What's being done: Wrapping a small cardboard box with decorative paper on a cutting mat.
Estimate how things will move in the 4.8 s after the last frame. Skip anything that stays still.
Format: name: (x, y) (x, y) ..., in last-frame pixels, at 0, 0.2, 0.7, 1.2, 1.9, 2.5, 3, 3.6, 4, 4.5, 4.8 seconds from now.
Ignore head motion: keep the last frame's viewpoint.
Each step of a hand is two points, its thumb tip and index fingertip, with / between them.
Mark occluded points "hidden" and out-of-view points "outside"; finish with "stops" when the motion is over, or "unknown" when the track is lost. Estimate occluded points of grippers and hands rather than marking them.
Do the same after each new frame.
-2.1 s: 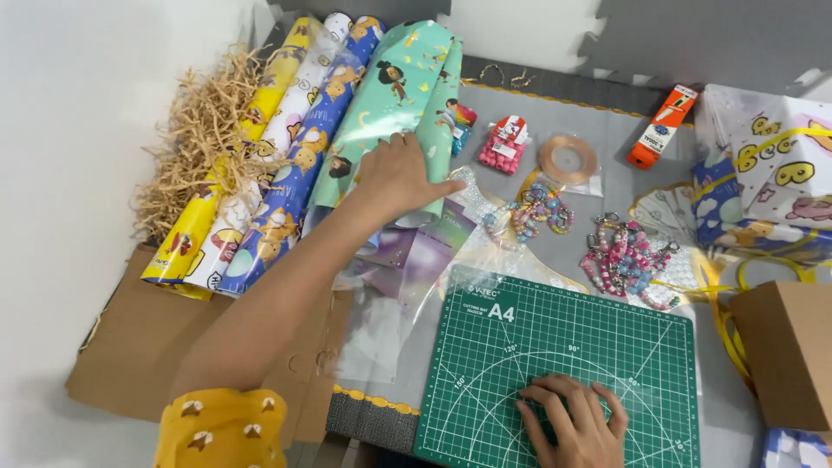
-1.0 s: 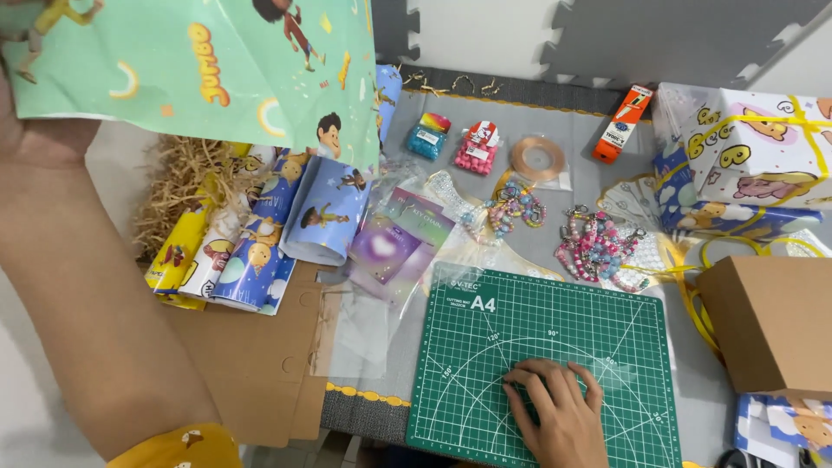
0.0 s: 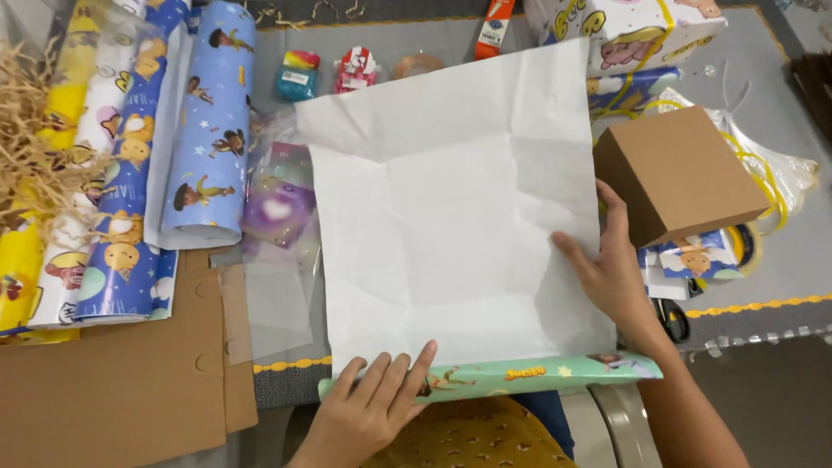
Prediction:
mint green cartoon wrapping paper: (462, 227) (460, 233) (445, 220) (441, 225) (445, 223) (446, 217) (447, 215) (446, 215) (441, 209) (437, 197) (438, 193)
small brown cardboard box: (679, 175) (679, 175) (679, 175) (679, 175) (678, 170) (710, 156) (460, 289) (461, 288) (463, 295) (460, 290) (460, 287)
left hand: (433, 399)/(429, 349) (448, 441)/(440, 426) (408, 376)/(417, 337) (447, 434)/(436, 418) (450, 421)/(439, 417) (440, 398)/(445, 398) (437, 425)/(448, 400) (434, 413)/(448, 400) (456, 386)/(454, 374) (454, 330)/(444, 337) (491, 348)/(450, 337)
right hand: (561, 234)/(598, 184) (555, 221)/(589, 178) (519, 372)/(502, 325) (675, 231)/(698, 188) (698, 155)/(726, 154) (778, 130)/(730, 139) (454, 247)/(437, 242) (455, 249)/(437, 242) (458, 264)/(435, 245) (455, 262)/(431, 243) (456, 258)/(433, 237)

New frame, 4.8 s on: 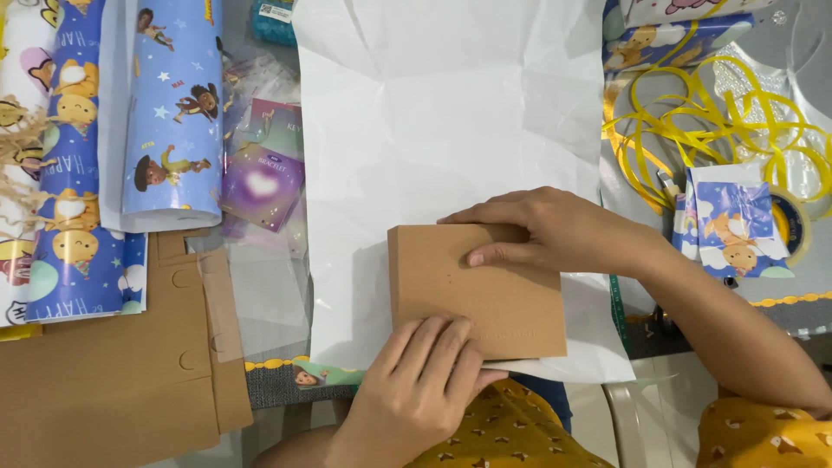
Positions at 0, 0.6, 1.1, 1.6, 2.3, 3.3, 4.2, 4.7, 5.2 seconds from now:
mint green cartoon wrapping paper: (455, 179) (452, 178) (444, 164) (442, 162) (442, 163) (453, 184) (487, 343) (461, 327) (465, 308)
small brown cardboard box: (477, 291) (475, 292) (466, 272) (465, 266) (457, 265) (464, 268) hidden hidden hidden
left hand: (515, 373)/(466, 354) (502, 374)/(455, 346) (449, 348)/(429, 316) (439, 328)/(417, 304) (423, 310)/(404, 315) (478, 351)/(479, 330) unknown
right hand: (473, 258)/(444, 226) (565, 368)/(577, 363) (566, 330)/(573, 309) (556, 319)/(567, 301) (541, 300)/(558, 291) (469, 41)/outside (549, 435)/(533, 406) (485, 412)/(488, 402) (488, 411)/(498, 411)

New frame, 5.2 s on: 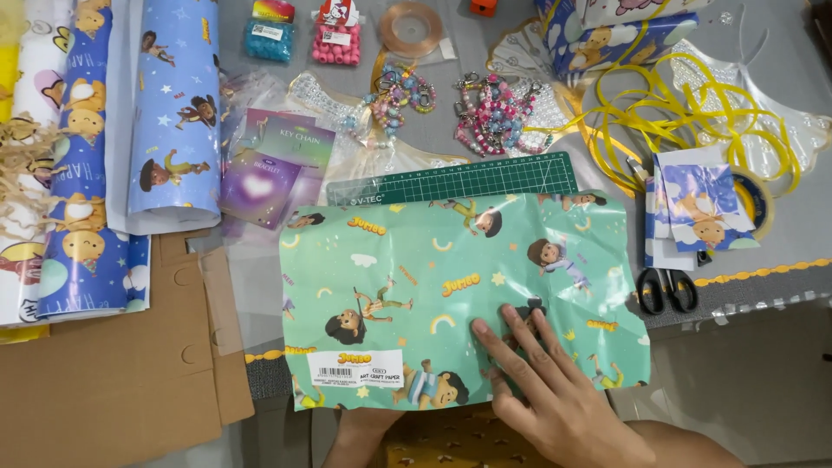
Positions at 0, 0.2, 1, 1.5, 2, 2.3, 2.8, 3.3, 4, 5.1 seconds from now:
mint green cartoon wrapping paper: (462, 302) (466, 303) (468, 299) (468, 294) (456, 286) (455, 280) (457, 273) (449, 271) (453, 262) (464, 313)
left hand: (471, 457)/(454, 438) (456, 423)/(431, 402) (312, 321)/(304, 275) (208, 323)/(164, 315) (475, 377)/(469, 308) (461, 332)/(464, 298) (451, 329)/(465, 302) (454, 334)/(484, 291) (489, 330)/(494, 291) (486, 341)/(510, 309)
right hand: (486, 387)/(495, 385) (491, 389)/(494, 376) (499, 394)/(479, 362) (499, 394)/(477, 358) (512, 383)/(496, 350) (486, 325)/(476, 270) (520, 312)/(508, 263) (517, 317)/(509, 260) (497, 320)/(498, 266) (453, 236)/(455, 247)

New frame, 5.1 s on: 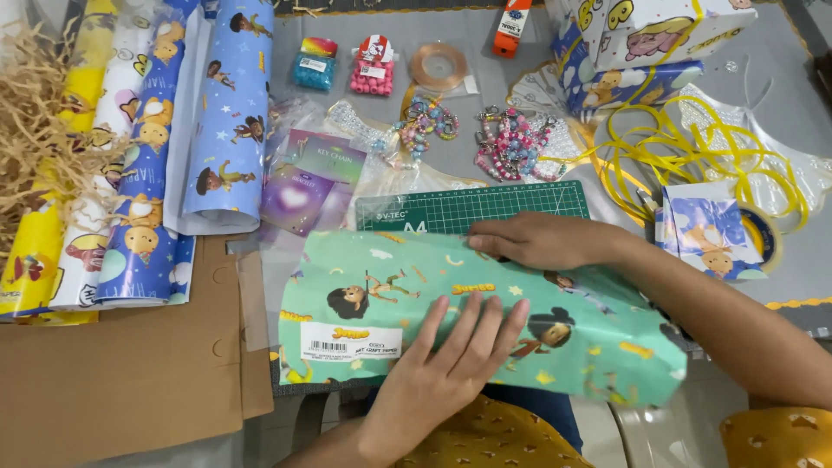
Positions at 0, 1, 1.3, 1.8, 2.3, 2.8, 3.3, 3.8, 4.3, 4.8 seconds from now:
mint green cartoon wrapping paper: (478, 315) (489, 269) (493, 268) (463, 268) (478, 247) (484, 254) (474, 306) (487, 305) (483, 300) (482, 297)
left hand: (499, 341)/(523, 307) (496, 335)/(494, 318) (493, 331)/(491, 310) (507, 309)/(495, 285) (535, 263)/(458, 246) (551, 320)/(520, 301) (513, 341)/(489, 362) (513, 361)/(490, 352) (522, 342)/(500, 345) (536, 321)/(495, 262)
right hand: (471, 243)/(472, 257) (511, 322)/(494, 250) (511, 319)/(493, 254) (575, 242)/(538, 233) (529, 145)/(540, 147) (535, 141)/(544, 147) (551, 212)/(533, 208) (523, 318)/(502, 277) (564, 408)/(519, 303) (539, 292)/(551, 284)

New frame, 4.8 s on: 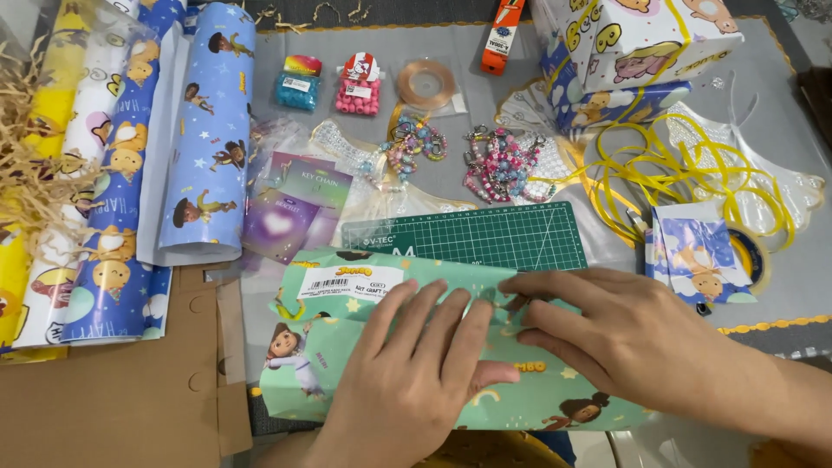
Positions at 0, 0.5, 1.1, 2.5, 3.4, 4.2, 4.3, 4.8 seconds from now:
mint green cartoon wrapping paper: (468, 344) (469, 347) (473, 322) (473, 304) (480, 315) stops
left hand: (523, 372)/(480, 308) (324, 349)/(287, 336) (477, 324)/(441, 281) (513, 379)/(503, 277) (503, 350)/(507, 338) (349, 383)/(331, 369) (346, 390)/(327, 382) (335, 365)/(332, 374)
right hand: (527, 338)/(539, 328) (520, 323)/(529, 311) (521, 278)/(521, 264) (492, 262)/(501, 249) (533, 345)/(511, 321) (504, 378)/(506, 337) (504, 376)/(507, 336) (496, 370)/(500, 329)

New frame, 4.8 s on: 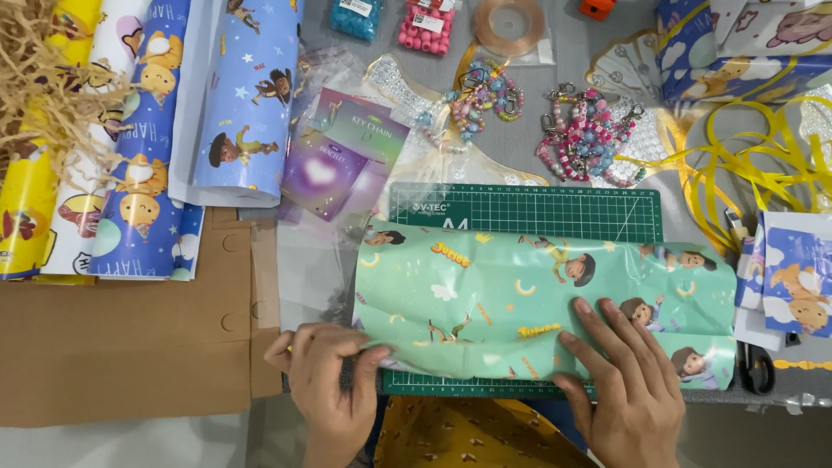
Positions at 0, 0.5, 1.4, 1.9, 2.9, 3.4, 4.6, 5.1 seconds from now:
left hand: (379, 345)/(372, 350) (380, 344)/(369, 342) (531, 335)/(513, 319) (534, 330)/(520, 331) (530, 322)/(522, 326) (524, 320)/(522, 324) unknown
right hand: (552, 372)/(564, 330) (552, 373)/(562, 331) (574, 331)/(599, 323) (547, 298)/(520, 240) (568, 327)/(580, 312) (556, 340)/(572, 323) (795, 459)/(781, 453) (758, 411)/(732, 398)

